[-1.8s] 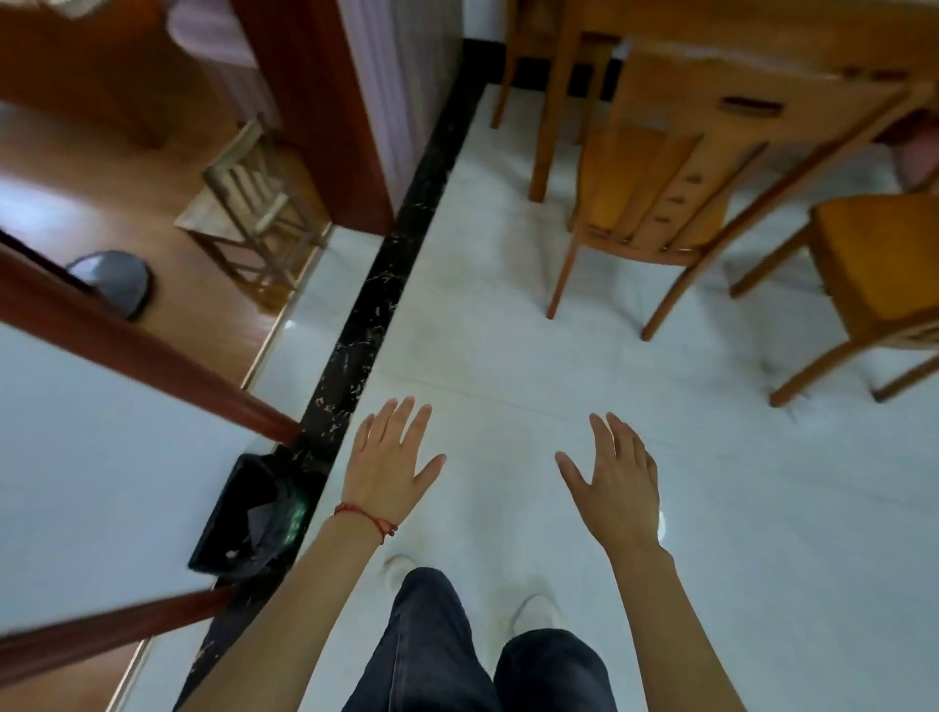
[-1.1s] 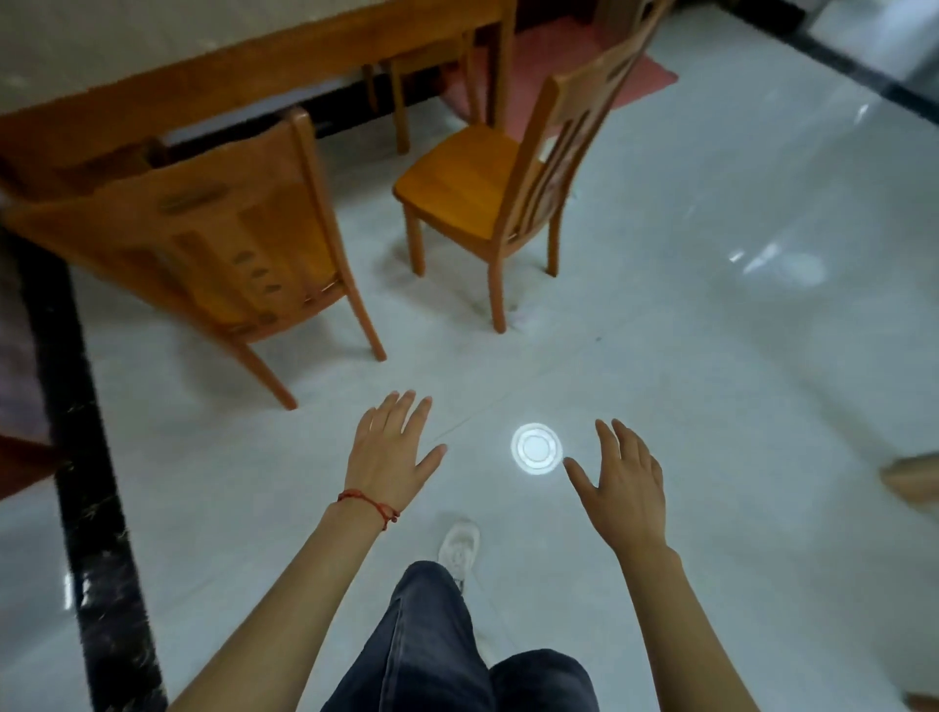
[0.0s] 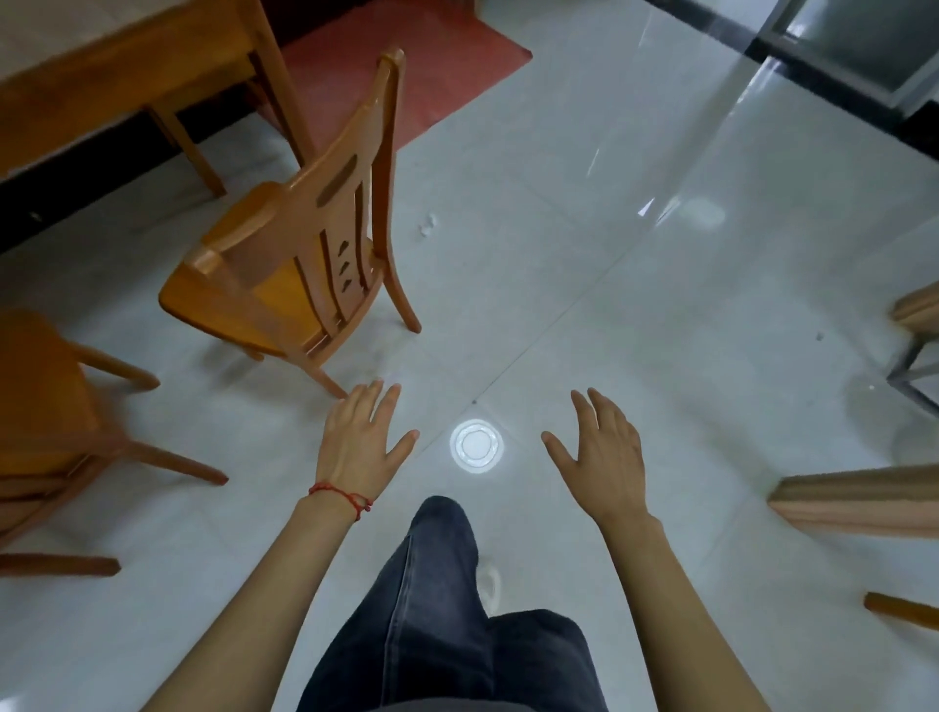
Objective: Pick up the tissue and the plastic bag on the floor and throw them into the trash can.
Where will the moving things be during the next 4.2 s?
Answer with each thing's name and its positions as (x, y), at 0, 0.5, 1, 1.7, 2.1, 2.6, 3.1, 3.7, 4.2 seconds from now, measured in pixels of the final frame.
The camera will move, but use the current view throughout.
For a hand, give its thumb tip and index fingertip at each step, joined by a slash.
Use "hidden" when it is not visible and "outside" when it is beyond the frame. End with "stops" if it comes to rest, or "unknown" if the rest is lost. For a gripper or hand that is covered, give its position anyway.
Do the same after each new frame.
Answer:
clear plastic bag: (387, 373) (387, 373) (387, 373) (387, 373) (387, 373) (387, 389) (430, 366) (500, 288) (575, 179)
left hand: (411, 434)/(389, 391) (429, 314)/(402, 288) (415, 318)/(383, 308) (411, 382)/(389, 382) (412, 402)/(392, 406) (412, 408)/(392, 413) (420, 378)/(398, 377) (470, 296)/(447, 287) (521, 199)/(494, 184)
right hand: (547, 431)/(577, 392) (522, 277)/(536, 248) (474, 263)/(469, 239) (424, 346)/(421, 331) (402, 370)/(398, 356) (400, 371)/(402, 374) (427, 347)/(432, 349) (507, 259)/(509, 261) (592, 144)/(592, 146)

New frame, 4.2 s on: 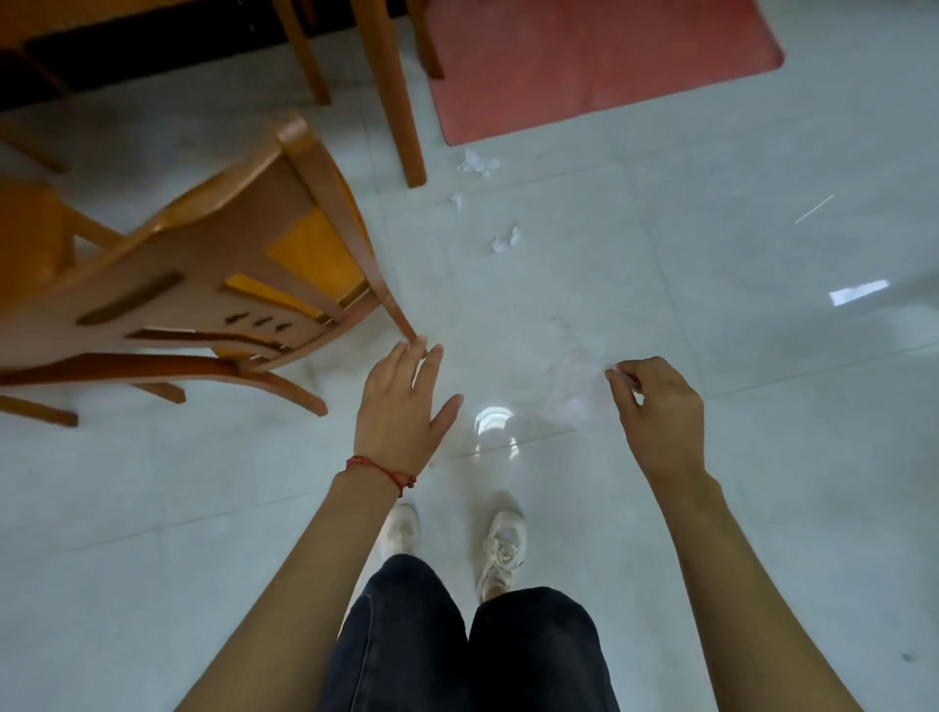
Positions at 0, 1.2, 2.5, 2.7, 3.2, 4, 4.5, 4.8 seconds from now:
clear plastic bag: (575, 391) outside (543, 187) (546, 187) (536, 194) (539, 93) outside outside
twisted white tissue: (506, 239) (506, 239) (513, 236) (515, 239) (512, 241) (500, 137) (513, 55) (525, 65)
left hand: (452, 397)/(429, 354) (549, 49)/(521, 24) (516, 236)/(509, 226) (518, 238)/(515, 229) (511, 239)/(510, 236) (498, 126)/(495, 121) (519, 34)/(512, 23) (540, 42)/(530, 30)
right hand: (615, 369)/(617, 371) outside (559, 176)/(559, 179) (561, 178)/(562, 182) (555, 181)/(556, 185) (555, 82)/(555, 83) outside outside

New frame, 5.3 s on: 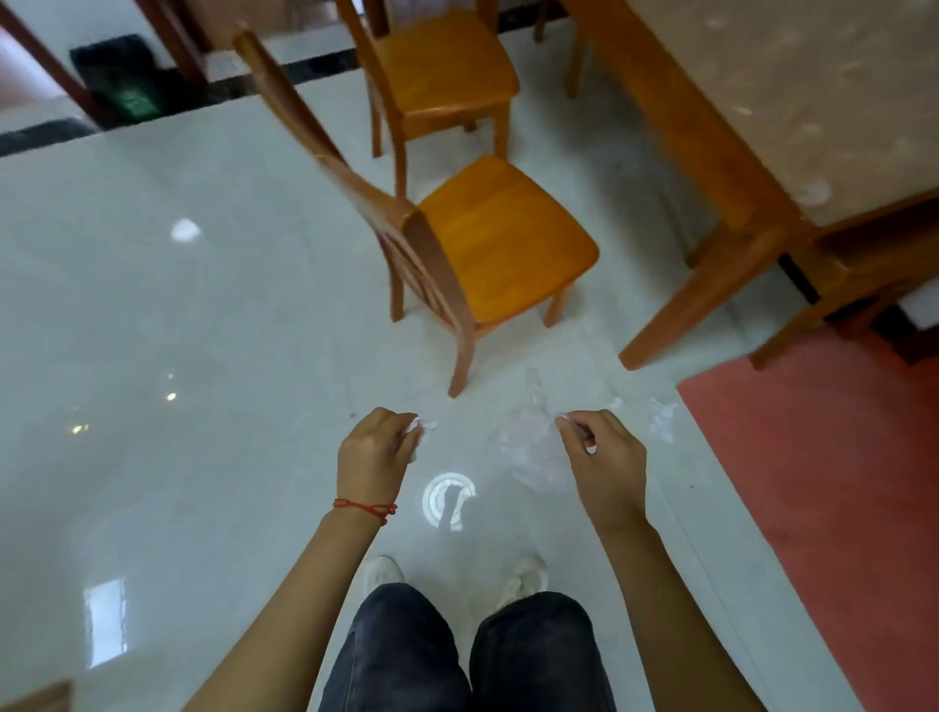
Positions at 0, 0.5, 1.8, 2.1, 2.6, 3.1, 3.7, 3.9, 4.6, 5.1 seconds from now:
clear plastic bag: (534, 446) (301, 427) (95, 161) (75, 113) outside outside outside outside (109, 50) (118, 57)
twisted white tissue: (421, 426) (188, 453) outside outside outside outside outside outside (50, 36) (67, 43)
left hand: (422, 437)/(416, 432) (113, 472)/(101, 467) outside outside outside outside outside outside outside outside
right hand: (565, 420)/(562, 420) (222, 392)/(225, 389) outside outside outside outside outside outside outside outside

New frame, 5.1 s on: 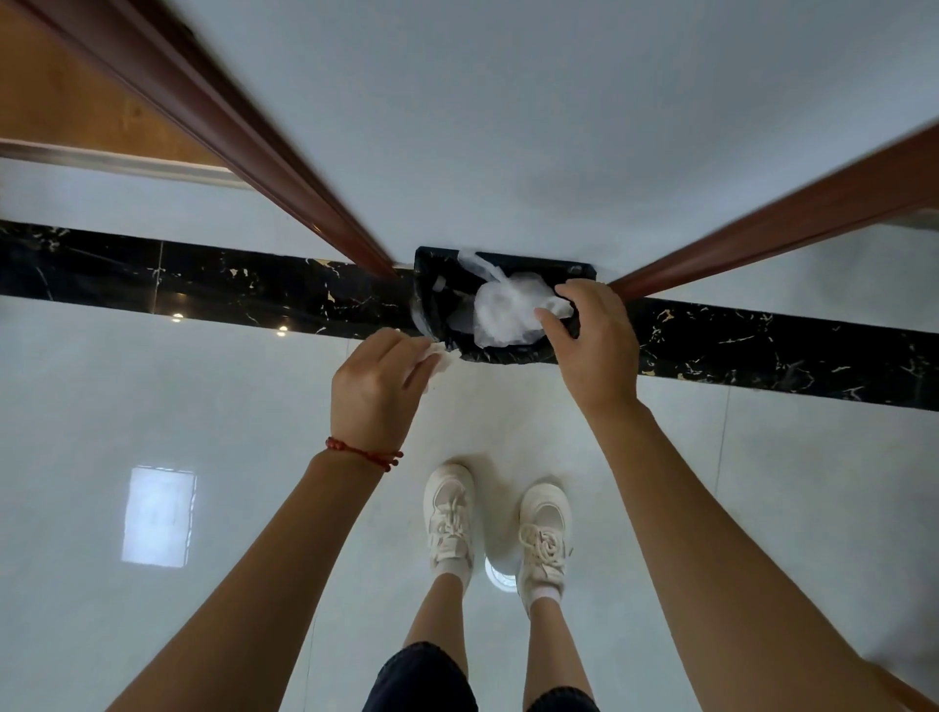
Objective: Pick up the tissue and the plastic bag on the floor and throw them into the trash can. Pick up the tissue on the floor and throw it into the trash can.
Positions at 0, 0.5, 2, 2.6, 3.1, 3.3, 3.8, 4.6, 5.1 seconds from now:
twisted white tissue: (442, 355) (506, 324) (476, 317) (476, 317) (476, 317) (476, 317) hidden hidden hidden
left hand: (433, 356)/(427, 352) (505, 322)/(501, 323) unknown
right hand: (542, 310)/(561, 293) (598, 402)/(620, 377) unknown

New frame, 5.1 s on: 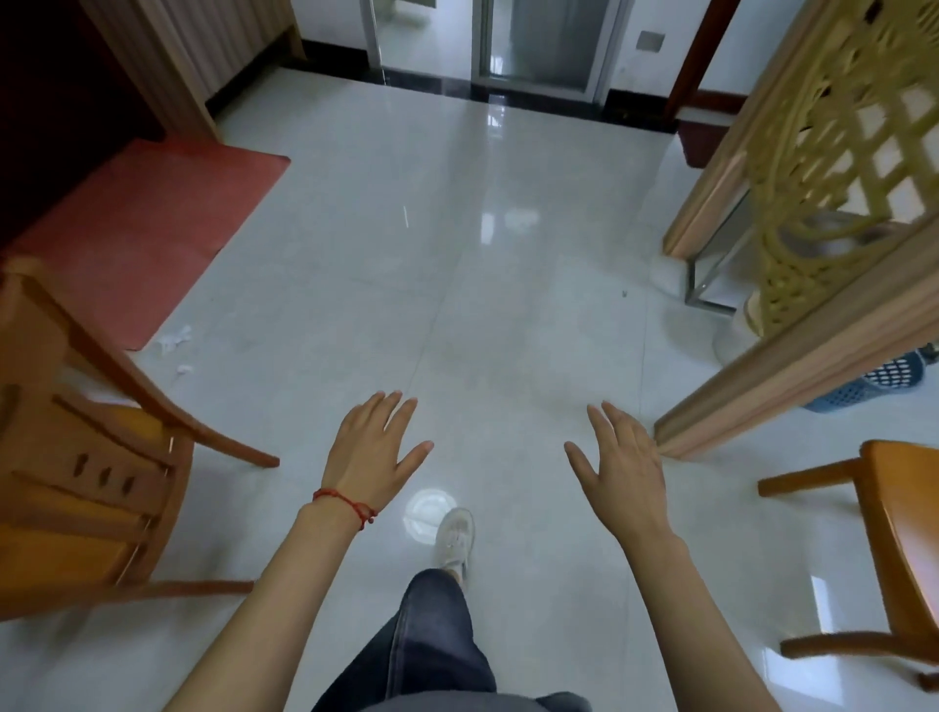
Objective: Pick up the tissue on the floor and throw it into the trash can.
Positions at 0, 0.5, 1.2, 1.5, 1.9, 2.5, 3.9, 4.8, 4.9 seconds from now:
left hand: (436, 429)/(406, 410) (450, 194)/(421, 215) (341, 127)/(315, 170) (243, 162)/(211, 166) (136, 132)/(120, 164) (0, 126)/(18, 180) (170, 329)/(158, 340) (189, 353)/(177, 363) (188, 355)/(174, 365)
right hand: (571, 444)/(593, 408) (551, 219)/(565, 199) (421, 123)/(418, 110) (315, 107)/(310, 94) (209, 97)/(203, 88) (57, 108)/(49, 105) (167, 313)/(161, 311) (175, 324)/(171, 325) (174, 322)/(170, 322)

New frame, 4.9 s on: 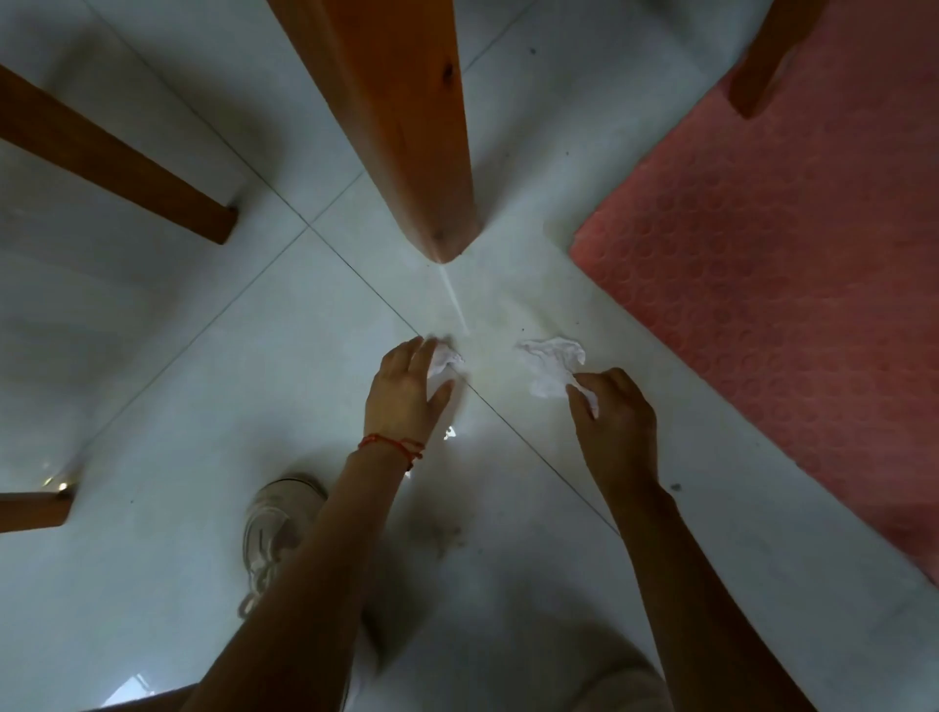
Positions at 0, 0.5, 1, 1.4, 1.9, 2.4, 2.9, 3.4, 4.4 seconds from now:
small white tissue scrap: (445, 361) (450, 364) (446, 327) (170, 449) hidden hidden hidden hidden hidden
large crumpled white tissue: (555, 364) (556, 379) (629, 358) hidden hidden hidden hidden hidden hidden
left hand: (447, 390)/(430, 348) (439, 369)/(451, 365) (420, 334)/(428, 320) unknown
right hand: (574, 389)/(577, 377) (576, 407)/(579, 392) (676, 408)/(678, 396) unknown

